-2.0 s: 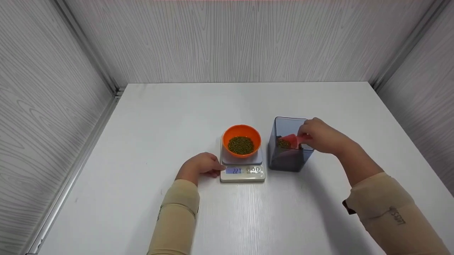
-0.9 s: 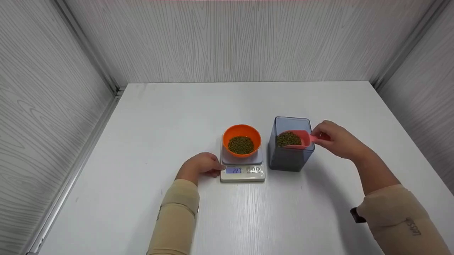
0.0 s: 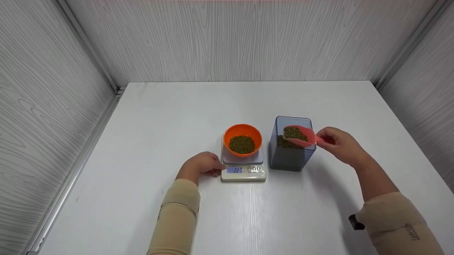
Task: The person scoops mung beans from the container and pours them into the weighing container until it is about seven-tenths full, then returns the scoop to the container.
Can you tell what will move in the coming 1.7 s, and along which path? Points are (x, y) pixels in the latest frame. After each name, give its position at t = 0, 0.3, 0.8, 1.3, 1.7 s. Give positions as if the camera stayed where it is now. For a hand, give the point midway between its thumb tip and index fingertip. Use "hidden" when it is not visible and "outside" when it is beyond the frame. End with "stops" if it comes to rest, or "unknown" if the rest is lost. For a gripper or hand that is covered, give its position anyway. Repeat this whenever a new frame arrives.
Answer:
red plastic scoop: (302, 136) (302, 134) (292, 124) (275, 127) (273, 128)
right hand: (311, 137) (311, 135) (303, 125) (286, 126) (284, 126)

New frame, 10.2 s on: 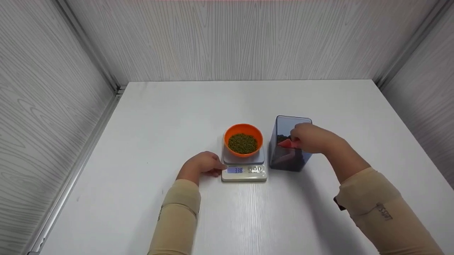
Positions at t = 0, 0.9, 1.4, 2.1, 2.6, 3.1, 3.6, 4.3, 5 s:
red plastic scoop: (287, 144) (290, 144) (293, 142) (297, 140) (301, 140) (303, 141) (305, 139) (303, 133) (278, 126)
right hand: (292, 141) (295, 141) (298, 140) (306, 137) (310, 137) (314, 138) (317, 138) (314, 133) (289, 125)

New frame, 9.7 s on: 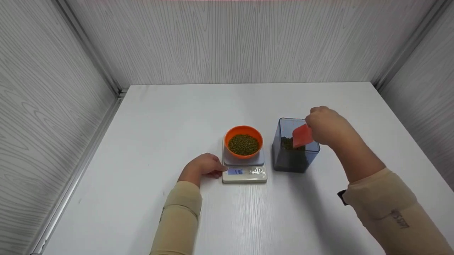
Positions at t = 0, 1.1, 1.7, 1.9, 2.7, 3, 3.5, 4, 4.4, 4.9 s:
red plastic scoop: (303, 135) (294, 143) (291, 144) (291, 143) (291, 143) (292, 142) (296, 141) (299, 141) (301, 141) (304, 140)
right hand: (312, 127) (301, 138) (299, 138) (296, 138) (295, 139) (298, 137) (303, 138) (308, 138) (311, 138) (314, 138)

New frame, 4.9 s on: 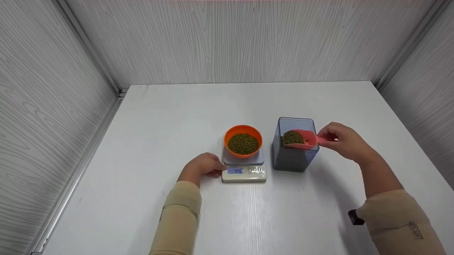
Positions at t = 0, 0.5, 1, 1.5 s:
red plastic scoop: (303, 140) (303, 138) (299, 130) (275, 127)
right hand: (313, 137) (314, 137) (309, 129) (286, 125)

